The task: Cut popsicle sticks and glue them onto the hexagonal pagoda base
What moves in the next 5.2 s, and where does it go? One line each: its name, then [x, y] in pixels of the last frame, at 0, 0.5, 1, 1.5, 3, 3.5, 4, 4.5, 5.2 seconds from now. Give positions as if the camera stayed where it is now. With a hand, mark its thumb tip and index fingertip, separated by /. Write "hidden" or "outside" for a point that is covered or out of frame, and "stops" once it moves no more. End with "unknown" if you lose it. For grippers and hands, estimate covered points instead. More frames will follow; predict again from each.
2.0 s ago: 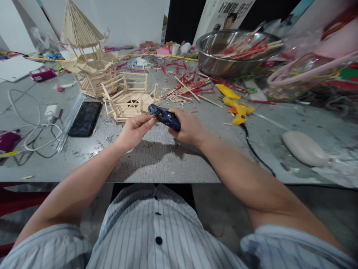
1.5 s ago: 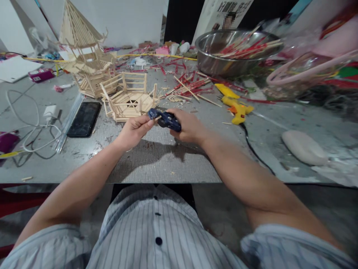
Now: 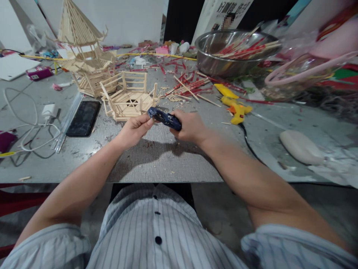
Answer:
dark blue cutting pliers: [167, 119] [176, 105] [185, 108] stops
thin wooden stick: [153, 120] [155, 117] [155, 118] [146, 115] [134, 107] stops
left hand: [158, 121]/[146, 132] [155, 119]/[152, 123] [149, 119]/[149, 122] [141, 114]/[139, 117] [121, 104]/[124, 101] [128, 111]/[126, 106] [128, 109]/[124, 109] stops
right hand: [170, 129]/[166, 120] [173, 114]/[176, 103] [176, 116]/[191, 107] [152, 120]/[149, 116] [147, 108]/[146, 110] [145, 108]/[144, 110] [144, 108]/[145, 111] [146, 110]/[142, 103] [146, 110]/[144, 107]

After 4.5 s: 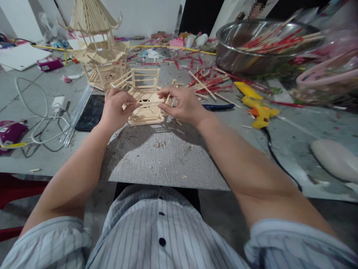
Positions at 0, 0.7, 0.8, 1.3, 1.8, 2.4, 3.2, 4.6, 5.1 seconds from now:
thin wooden stick: [145, 103] [146, 103] [146, 103] [147, 104] [150, 103] [150, 103] [150, 102] [150, 105] [153, 103]
left hand: [137, 104]/[134, 104] [137, 104]/[133, 104] [137, 104]/[133, 104] [144, 105]/[140, 103] [144, 102]/[142, 103] [143, 101]/[141, 103] [144, 104]/[144, 95] [145, 111]/[143, 105] [154, 108]/[151, 107]
right hand: [159, 106]/[155, 98] [159, 107]/[156, 103] [159, 107]/[156, 102] [157, 105]/[158, 105] [156, 105]/[158, 104] [155, 104]/[159, 103] [162, 102]/[159, 100] [159, 110]/[156, 107] [161, 108]/[162, 106]

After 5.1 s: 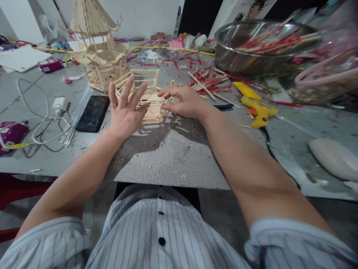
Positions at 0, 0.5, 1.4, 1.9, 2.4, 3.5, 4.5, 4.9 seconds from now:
thin wooden stick: [153, 104] [153, 103] [145, 104] [146, 104] [146, 103] [144, 87] [144, 87] [149, 94]
left hand: [154, 109]/[151, 108] [151, 108]/[146, 108] [123, 92]/[123, 93] [141, 108]/[134, 103] [138, 103]/[135, 103] [133, 95]/[134, 97] [133, 95]/[134, 101] [136, 100]/[136, 102]
right hand: [160, 109]/[161, 106] [159, 109]/[161, 107] [163, 103]/[158, 100] [159, 108]/[157, 103] [158, 106]/[156, 103] [158, 107]/[153, 104] [156, 107]/[151, 102] [157, 101]/[156, 92]

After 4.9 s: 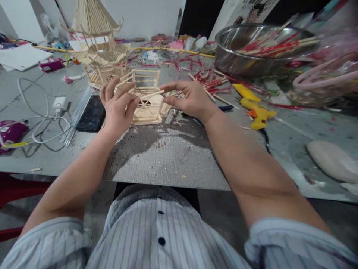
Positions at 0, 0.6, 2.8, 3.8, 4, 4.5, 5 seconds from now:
dark blue cutting pliers: [223, 108] [223, 108] [225, 76] [178, 118] stops
thin wooden stick: [150, 95] [169, 119] [163, 115] [162, 116] [162, 116] [160, 118] [158, 117]
left hand: [137, 100]/[137, 102] [162, 124]/[163, 124] [160, 118]/[156, 124] [160, 121]/[159, 126] [161, 121]/[161, 125] [161, 120]/[158, 126] [160, 119]/[155, 126]
right hand: [158, 101]/[157, 93] [185, 110]/[185, 106] [195, 107]/[189, 96] [181, 129]/[175, 110] [182, 129]/[175, 110] [182, 129]/[176, 114] [181, 129]/[176, 117]

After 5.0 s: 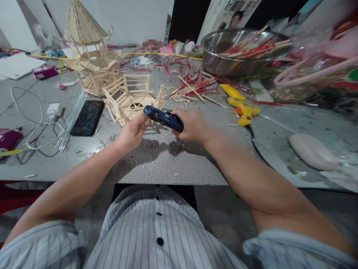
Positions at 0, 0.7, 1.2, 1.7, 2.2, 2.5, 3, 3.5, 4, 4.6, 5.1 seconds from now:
dark blue cutting pliers: [166, 119] [162, 120] [168, 113] [189, 95] [188, 109] [195, 110] stops
thin wooden stick: [148, 120] [149, 118] [149, 117] [141, 108] [140, 107] [139, 106] [139, 105] [137, 108] stops
left hand: [150, 121]/[146, 128] [148, 120]/[145, 127] [152, 120]/[149, 123] [140, 109]/[137, 113] [140, 105]/[137, 109] [142, 104]/[140, 107] [131, 104]/[135, 98] [125, 115]/[128, 109] [125, 113]/[124, 110] [127, 111]/[126, 111] [127, 110]/[125, 110]
right hand: [172, 129]/[167, 119] [169, 131]/[163, 119] [171, 126]/[166, 108] [184, 110]/[194, 94] [181, 117]/[195, 105] [171, 106]/[170, 95] [147, 108]/[147, 108] [148, 108]/[148, 109] [149, 108]/[147, 108] [146, 109]/[144, 109] [145, 108]/[145, 110]

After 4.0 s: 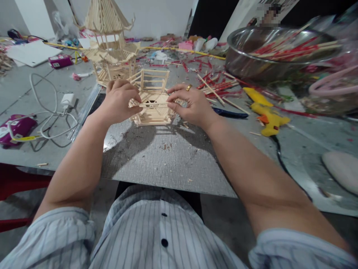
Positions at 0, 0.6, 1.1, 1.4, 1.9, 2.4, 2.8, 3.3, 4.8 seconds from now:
left hand: [140, 109]/[139, 105] [142, 107]/[142, 106] [143, 105]/[140, 106] [144, 102]/[139, 105] [143, 100]/[138, 105] [142, 103]/[141, 103] [142, 102]/[140, 104] [141, 106]/[138, 105] [137, 106]/[146, 92]

